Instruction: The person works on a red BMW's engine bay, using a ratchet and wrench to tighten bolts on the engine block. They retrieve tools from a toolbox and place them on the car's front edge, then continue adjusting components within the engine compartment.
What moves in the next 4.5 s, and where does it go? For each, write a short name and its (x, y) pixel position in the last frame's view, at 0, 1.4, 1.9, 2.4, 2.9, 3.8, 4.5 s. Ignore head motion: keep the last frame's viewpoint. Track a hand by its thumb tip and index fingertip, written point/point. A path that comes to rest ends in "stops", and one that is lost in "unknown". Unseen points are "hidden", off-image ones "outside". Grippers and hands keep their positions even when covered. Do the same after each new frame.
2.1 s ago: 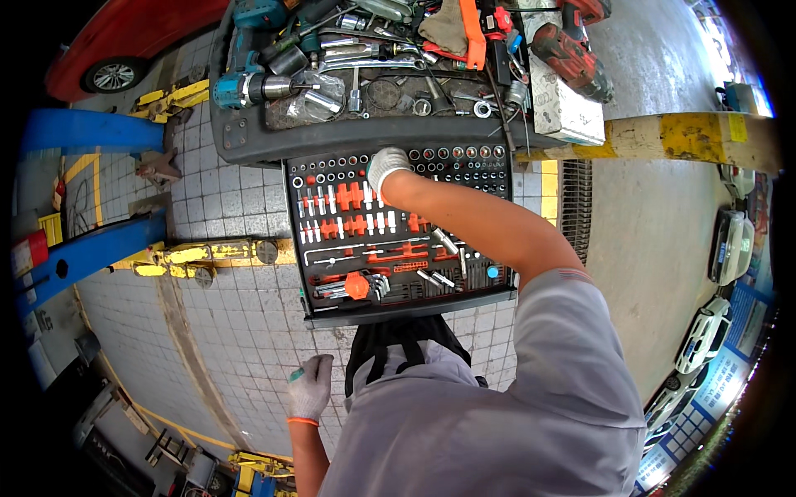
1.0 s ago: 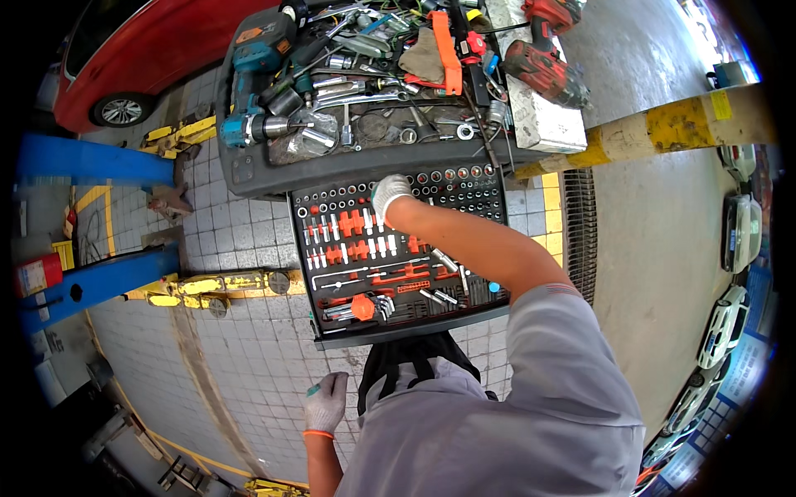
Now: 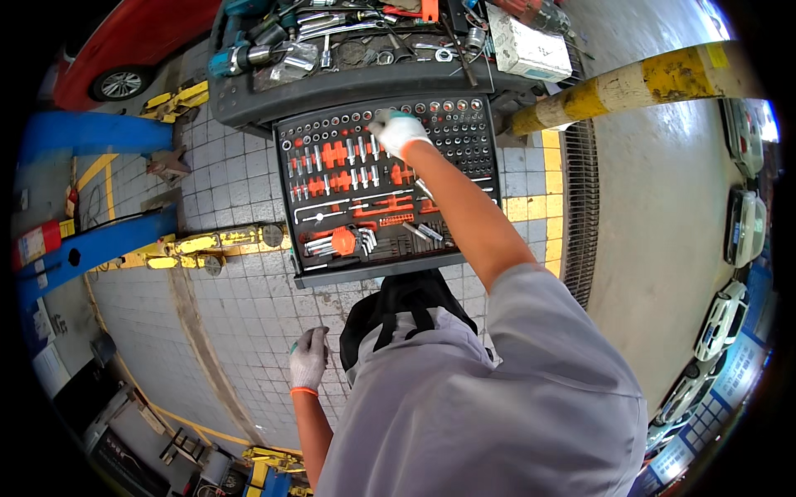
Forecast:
small dark-handled ratchet: hidden (510, 294) hidden hidden hidden outside outside
left hand: (318, 331)/(326, 333) (524, 269)/(517, 276) (595, 150)/(582, 152) (644, 80)/(635, 82) (622, 89)/(623, 97) outside outside
right hand: (376, 128)/(382, 123) (651, 281)/(647, 271) (626, 253)/(623, 248) (657, 175)/(655, 172) (705, 65)/(702, 64) outside outside

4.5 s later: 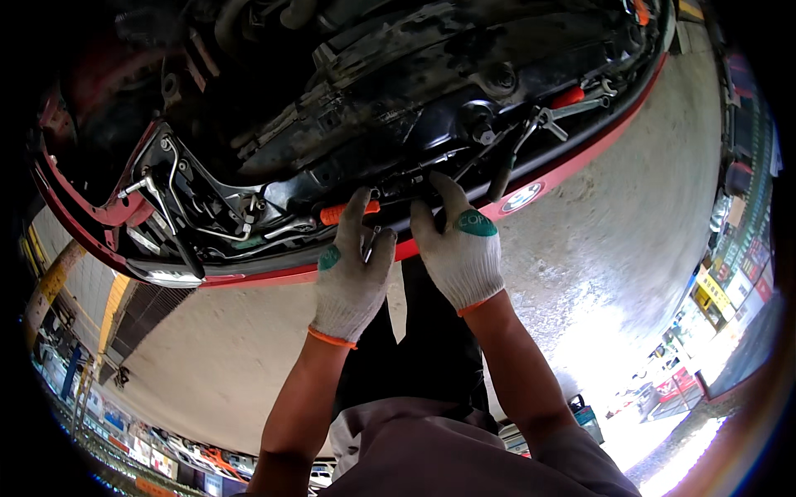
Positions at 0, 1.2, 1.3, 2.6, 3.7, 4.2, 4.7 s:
chrome ratchet with deep socket: (520, 149) (520, 149) (520, 149) (520, 149) (513, 148) (517, 205) (552, 237)
small dark-handled ratchet: (369, 244) (351, 268) (351, 270) hidden (450, 235) (440, 241) hidden
left hand: (387, 236)/(368, 193) (365, 253)/(347, 215) (366, 253)/(348, 216) (394, 216)/(377, 187) (444, 218)/(423, 184) (434, 208)/(435, 200) (465, 170)/(443, 161)
right hand: (423, 207)/(441, 179) (431, 225)/(437, 206) (437, 224)/(443, 206) (427, 200)/(457, 158) (479, 187)/(478, 188) (488, 257)/(491, 256) (524, 266)/(522, 273)

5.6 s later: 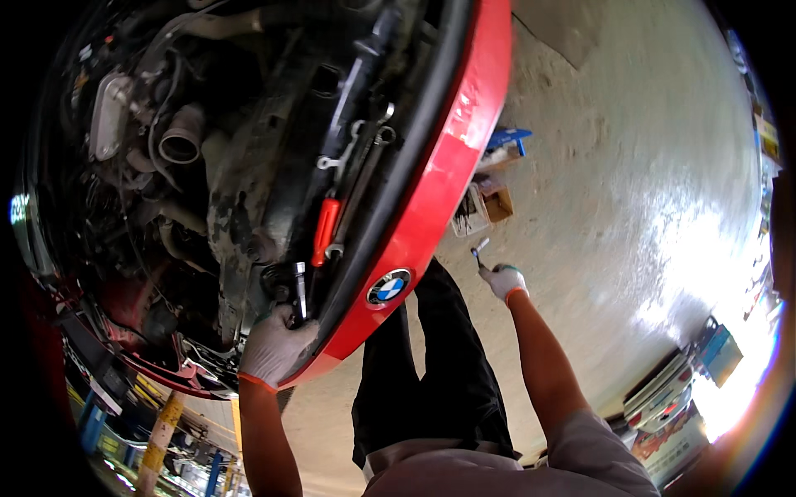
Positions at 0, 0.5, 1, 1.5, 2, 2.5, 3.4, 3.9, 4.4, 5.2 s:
chrome ratchet with deep socket: (480, 261) (461, 234) (453, 212) hidden hidden hidden hidden hidden hidden hidden
red-handled screwdriver: (323, 242) (286, 271) (453, 298) (461, 231) (463, 201) stops
extension bar with socket: (301, 293) (251, 330) (397, 342) (441, 265) (438, 259) (444, 247) hidden hidden hidden hidden
small dark-handled ratchet: hidden hidden hidden hidden hidden hidden (428, 353) (368, 334) (384, 317) (372, 323)
left hand: (311, 320)/(300, 323) (281, 350)/(280, 352) (411, 368)/(407, 365) (446, 277)/(440, 285) (443, 271)/(437, 280) (446, 275)/(441, 283) (437, 322)/(449, 321) (345, 291)/(342, 262) (350, 274)/(349, 251) (341, 292)/(341, 267)
right hand: (478, 270)/(490, 276) (461, 243)/(468, 249) (452, 218)/(456, 227) (441, 250)/(431, 256) (462, 220)/(463, 223) (442, 245)/(435, 250) (487, 241)/(476, 227) (387, 108)/(404, 78) (373, 119)/(391, 91) (372, 186)/(357, 184)

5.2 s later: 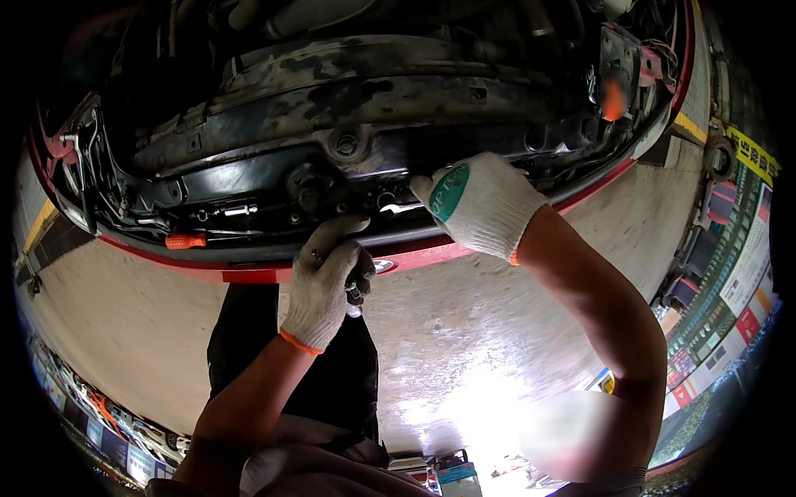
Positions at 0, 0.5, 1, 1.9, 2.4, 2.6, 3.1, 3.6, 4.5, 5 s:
pair of combination wrenches: (435, 199) (456, 199) (610, 214) (436, 282) (386, 278) (372, 270) (394, 243) hidden hidden hidden
left hand: (351, 244)/(365, 223) (351, 240)/(367, 221) (345, 242)/(365, 227) (403, 327)/(390, 321) (369, 281)/(367, 277) (361, 226)/(354, 228) (330, 186)/(334, 193) (353, 238)/(344, 234) (403, 244)/(395, 247) (408, 246)/(400, 251)
right hand: (452, 200)/(440, 184) (443, 196)/(447, 185) (601, 221)/(606, 200) (418, 294)/(407, 291) (386, 275)/(375, 280) (373, 265)/(364, 272) (384, 244)/(377, 251) (412, 261)/(412, 257) (540, 161)/(542, 143) (491, 190)/(500, 177)

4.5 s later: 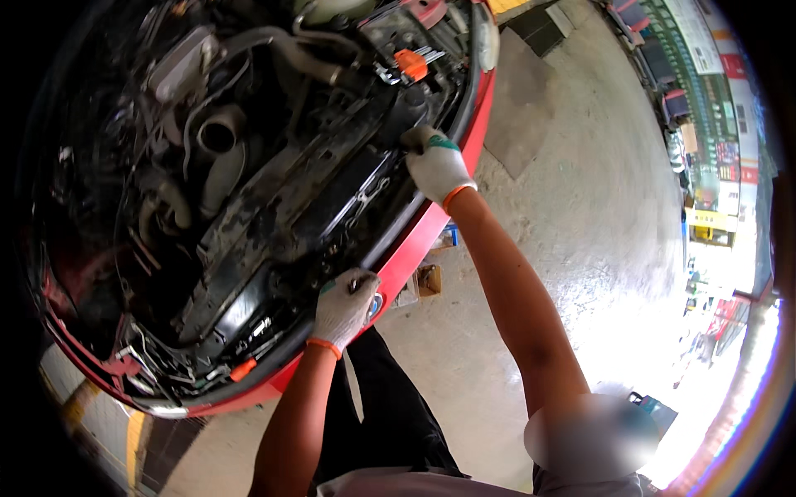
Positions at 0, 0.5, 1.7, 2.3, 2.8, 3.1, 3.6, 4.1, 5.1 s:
small dark-handled ratchet: hidden hidden (283, 387) (275, 395) (271, 400) (272, 410) (267, 405) (281, 395) hidden
left hand: (375, 280)/(375, 286) (373, 278)/(376, 285) (271, 384)/(273, 368) (262, 391)/(270, 380) (261, 399)/(268, 389) (255, 404)/(264, 391) (248, 401)/(253, 384) (256, 383)/(269, 375) (295, 327)/(285, 317)
right hand: (414, 150)/(408, 137) (389, 201)/(390, 187) (359, 228)/(374, 216) (365, 218)/(383, 205) (378, 208)/(397, 197) (368, 214)/(391, 206) (395, 227)/(386, 219) (355, 230)/(366, 222) (327, 269)/(335, 270)

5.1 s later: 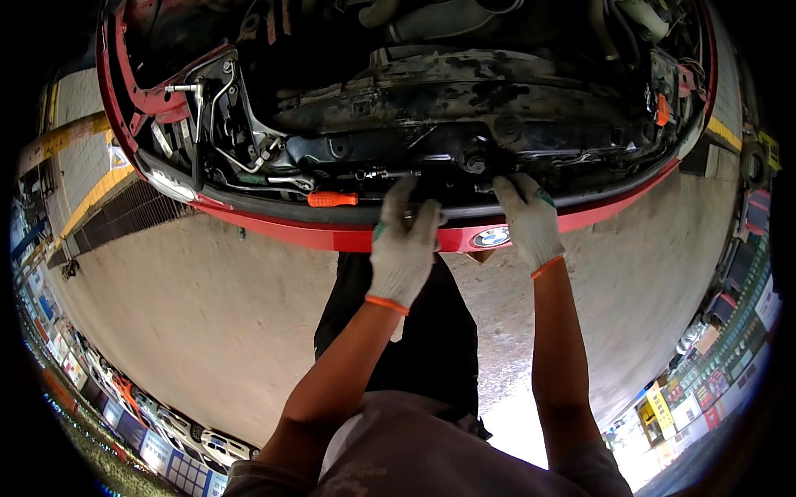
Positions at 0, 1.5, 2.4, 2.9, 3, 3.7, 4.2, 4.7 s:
orange-handled screwdriver: (345, 199) (345, 199) (345, 199) (333, 198) (334, 196) (358, 186) (373, 179) (366, 177)
green-handled ratchet: (274, 180) (274, 180) (274, 180) (277, 183) (274, 186) (249, 190) (260, 183) (253, 179)
left hand: (433, 201)/(417, 182) (287, 196)/(277, 174) (282, 193)/(275, 170) (268, 193)/(260, 165) (263, 195)/(256, 170) (244, 209)/(232, 190) (247, 190)/(239, 169) (292, 195)/(299, 175)
right hand: (501, 178)/(496, 182) (339, 184)/(351, 170) (407, 200)/(408, 192) (332, 201)/(342, 187) (327, 194)/(338, 186) (321, 172)/(335, 180) (314, 174)/(330, 168) (317, 186)/(323, 185)

